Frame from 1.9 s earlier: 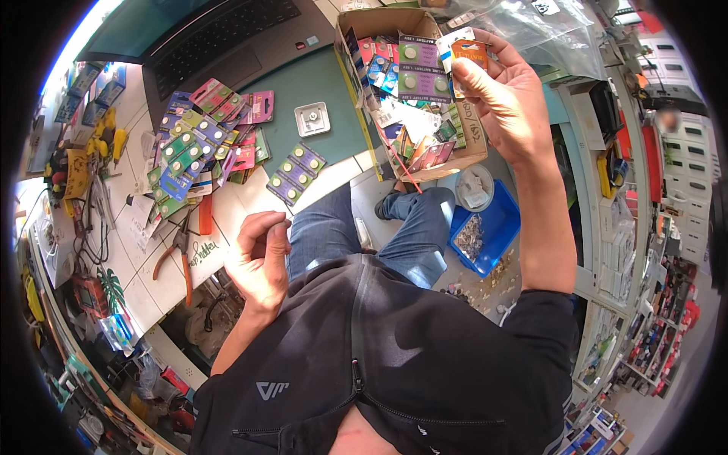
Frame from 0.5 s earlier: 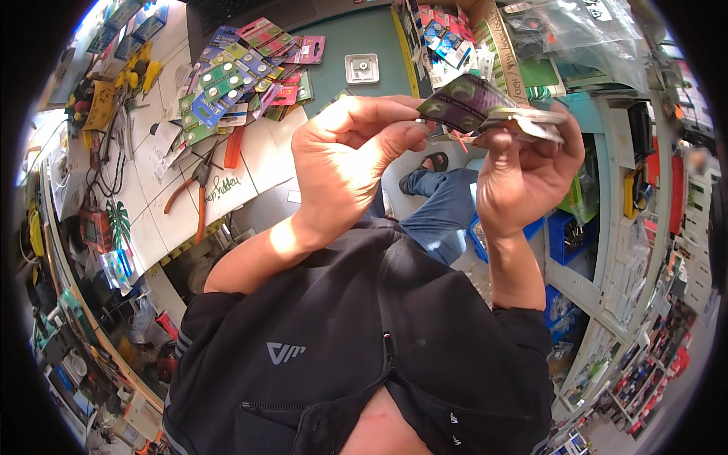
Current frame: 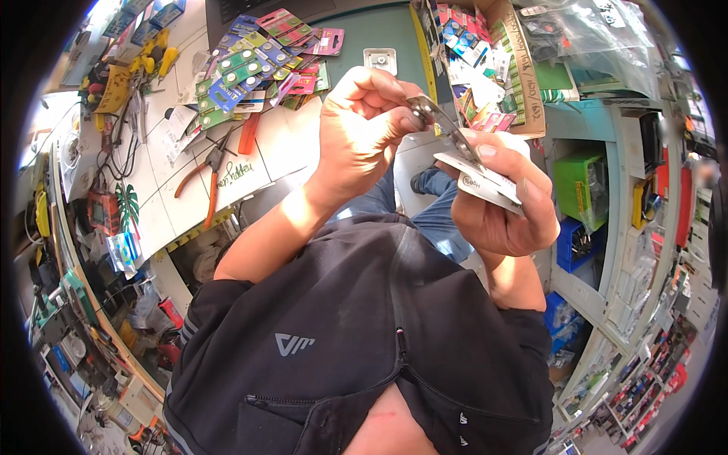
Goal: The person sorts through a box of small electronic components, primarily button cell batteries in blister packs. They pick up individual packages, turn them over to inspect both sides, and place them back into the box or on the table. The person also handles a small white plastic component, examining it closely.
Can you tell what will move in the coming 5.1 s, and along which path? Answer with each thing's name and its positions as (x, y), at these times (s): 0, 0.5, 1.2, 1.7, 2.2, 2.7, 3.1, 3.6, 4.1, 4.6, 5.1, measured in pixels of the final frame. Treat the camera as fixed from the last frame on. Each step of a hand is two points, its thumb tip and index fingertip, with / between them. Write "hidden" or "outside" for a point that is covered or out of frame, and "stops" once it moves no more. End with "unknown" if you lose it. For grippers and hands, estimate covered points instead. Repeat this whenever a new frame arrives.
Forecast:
purple and green four-cell battery pack: (446, 127) (448, 99) (445, 89) (444, 92) (446, 96) (444, 98) (441, 100) (437, 130) (407, 169) (381, 138) (405, 128)
bunch of orange and blue battery packs: (482, 182) (501, 127) (499, 114) (497, 106) (501, 110) (499, 111) (497, 112) (497, 147) (549, 133) (485, 69) (484, 78)
loose silver button cell: hidden hidden hidden hidden hidden hidden hidden hidden (380, 183) (366, 163) (373, 163)
left hand: (404, 116)/(393, 92) (403, 106)/(413, 82) (393, 98)/(406, 75) (392, 106)/(401, 78) (397, 112)/(400, 84) (401, 121)/(398, 91) (402, 123)/(398, 94) (403, 150)/(392, 132) (378, 186)/(379, 168) (356, 159)/(359, 146) (377, 153)/(370, 126)
right hand: (463, 162)/(527, 172) (461, 145)/(537, 111) unknown

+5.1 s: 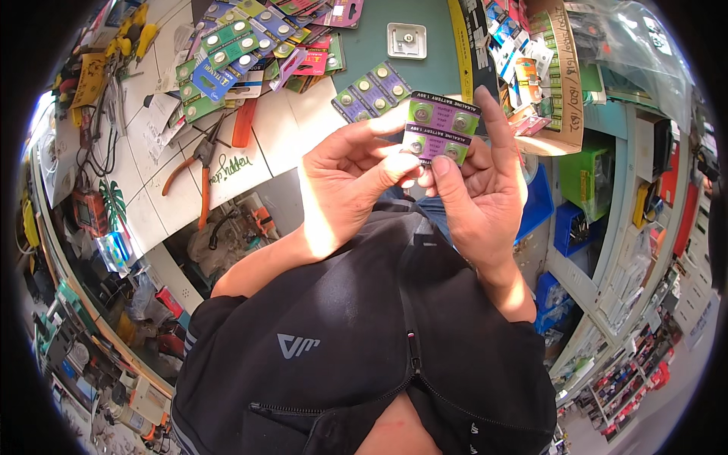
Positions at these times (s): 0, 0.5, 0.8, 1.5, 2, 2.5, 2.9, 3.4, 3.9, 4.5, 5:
purple and green four-cell battery pack: (440, 131) (442, 138) (463, 133) (428, 146) (422, 155) (425, 176) (433, 167) (428, 178) (441, 181) (441, 174) (440, 215)
loose silver button cell: (399, 168) (408, 171) (370, 152) (298, 122) stops
left hand: (406, 158)/(398, 123) (390, 161)/(392, 149) (301, 130)/(302, 117) (352, 152)/(367, 131) (399, 165)/(401, 165) (379, 158)/(400, 137) (394, 163)/(405, 162) (393, 176)/(402, 170) (422, 206)/(398, 146) (410, 190)/(412, 176) (409, 194)/(408, 196)
right hand: (438, 160)/(481, 89) (431, 171)/(481, 106) (452, 162)/(504, 108) (430, 176)/(465, 108) (437, 189)/(452, 145) (455, 188)/(463, 188) (448, 192)/(453, 175) (445, 199)/(443, 178) (463, 195)/(468, 197) (455, 198)/(476, 175) (456, 204)/(469, 207)

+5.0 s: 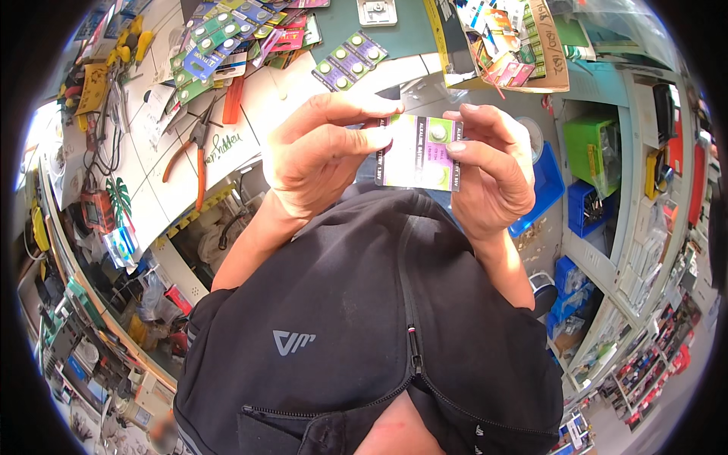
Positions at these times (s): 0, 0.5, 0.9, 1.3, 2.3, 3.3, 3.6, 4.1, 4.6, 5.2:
purple and green four-cell battery pack: (419, 152) (420, 151) (418, 153) (422, 152) (261, 132) (260, 123) stops
cardboard box of battery packs: (506, 38) (506, 38) (506, 38) (506, 38) (506, 38) (481, 21) (481, 19) (482, 26) stops
blue lithium battery card: hidden hidden hidden hidden hidden (469, 7) (464, 8) outside stops
left hand: (387, 139)/(382, 136) (389, 147)/(388, 142) (386, 144)/(385, 146) (388, 148)/(391, 150) (249, 163)/(256, 145) (458, 107)/(475, 84) (466, 101)/(476, 83) (458, 111)/(475, 90) stops
right hand: (439, 146)/(449, 141) (438, 143)/(449, 139) (435, 147)/(446, 140) (441, 137)/(447, 133) (435, 137)/(440, 121) (479, 38)/(480, 4) (492, 57)/(490, 28) outside outside (535, 55)/(546, 30)

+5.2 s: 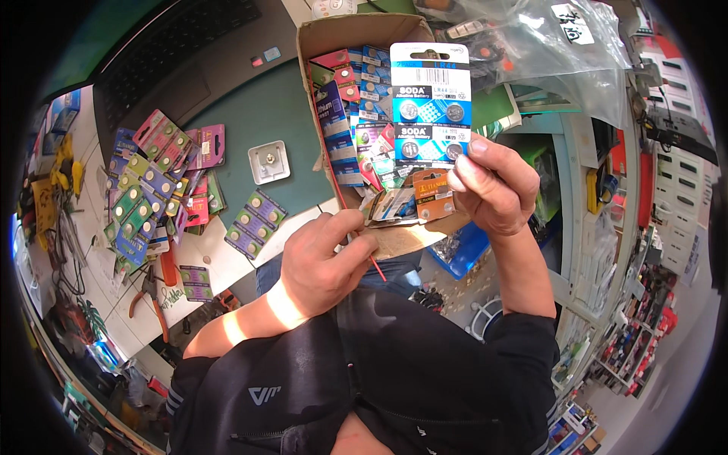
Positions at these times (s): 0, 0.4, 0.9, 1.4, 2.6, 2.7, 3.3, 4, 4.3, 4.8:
blue lithium battery card: (338, 134) (338, 134) (362, 139) (412, 112) hidden hidden hidden hidden hidden hidden
blue and white SODA four-cell pack: (431, 106) (380, 152) hidden hidden hidden hidden hidden hidden hidden hidden
lime green battery pack: hidden hidden hidden hidden (386, 168) (386, 168) (386, 148) hidden hidden hidden
stack of assorted battery cards: hidden hidden hidden hidden (379, 115) (379, 115) (379, 115) (369, 123) (371, 106) (394, 118)
right hand: (437, 180)/(447, 161) (404, 153)/(404, 133) (364, 120)/(358, 96) (415, 102)/(403, 71) (417, 118)/(414, 97) (404, 124)/(402, 100) (418, 181)/(408, 159) (374, 173)/(378, 144) (378, 154)/(371, 136) (420, 141)/(410, 109)

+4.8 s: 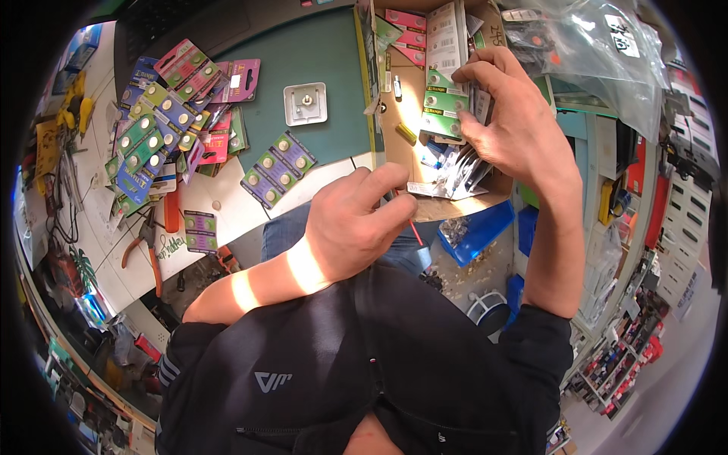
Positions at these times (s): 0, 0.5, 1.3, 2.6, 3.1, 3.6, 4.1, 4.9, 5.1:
cardboard box of battery packs: (441, 102) (441, 105) (429, 107) (457, 126) stops
small blue SODA battery pack: hidden hidden hidden (505, 106) (556, 105) hidden hidden hidden hidden
small teal two-cell battery pack: hidden hidden hidden (462, 111) (429, 87) (353, 172) stops
lilac battery pack with cut corner: hidden hidden hidden hidden (518, 118) (488, 80) (538, 201) (568, 242) (572, 242)
yellow and green alkaline battery pack: hidden hidden hidden (520, 63) (483, 23) (464, 3) (455, 14) (459, 24) (456, 23)
green SODA battery pack: hidden hidden hidden hidden (464, 8) outside outside outside outside
dark blue battery pack with white back: hidden hidden hidden (468, 52) (418, 22) (397, 7) outside (379, 10) (376, 9)
left hand: (401, 211)/(399, 207) (400, 211)/(399, 209) (392, 208)/(408, 201) (479, 70)/(480, 74) (436, 40)/(442, 43) (421, 22)/(429, 16) (411, 14)/(422, 9) (414, 24)/(428, 18) (410, 24)/(425, 18)
right hand: (470, 109)/(465, 75) (468, 107)/(456, 78) (468, 172)/(457, 157) (546, 109)/(529, 85) (577, 113)/(562, 100) (449, 79)/(470, 62) (502, 147)/(518, 151) (515, 159)/(539, 182) (518, 158)/(542, 184)

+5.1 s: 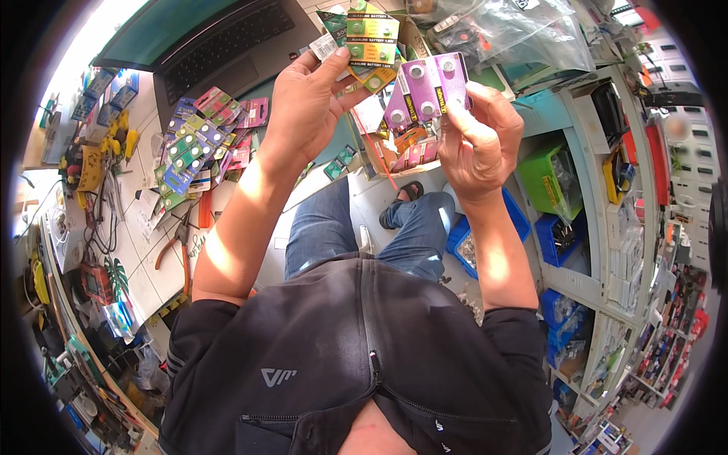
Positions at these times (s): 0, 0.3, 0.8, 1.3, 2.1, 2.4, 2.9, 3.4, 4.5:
lilac battery pack with cut corner: (428, 90) (430, 82) (384, 97) (384, 97) (384, 97) (384, 97) (384, 97) (384, 97) (413, 98)
yellow and green alkaline battery pack: (372, 40) (372, 42) (373, 44) (428, 61) hidden hidden hidden hidden hidden
green SODA battery pack: (334, 26) (334, 29) (336, 31) (392, 57) (391, 64) (424, 55) hidden hidden hidden
yellow battery pack: (374, 76) (372, 80) (370, 83) (384, 98) (368, 108) (354, 88) hidden hidden hidden
dark blue battery pack with white back: (324, 47) (324, 50) (323, 52) (347, 55) (339, 58) (328, 52) (378, 127) (365, 67) hidden
left hand: (343, 49)/(356, 44) (343, 52)/(354, 48) (344, 55)/(351, 48) (358, 65)/(366, 56) (353, 66)/(361, 63) (338, 62)/(346, 58) (376, 125)/(384, 125) (354, 81)/(368, 37) (345, 168)/(339, 141)
right hand: (440, 106)/(448, 104) (441, 111)/(443, 107) (394, 110)/(419, 67) (427, 69)/(427, 64) (401, 87)/(397, 86) (429, 76)/(441, 69) (422, 100)/(407, 88) (461, 93)/(458, 77) (426, 102)/(429, 103)

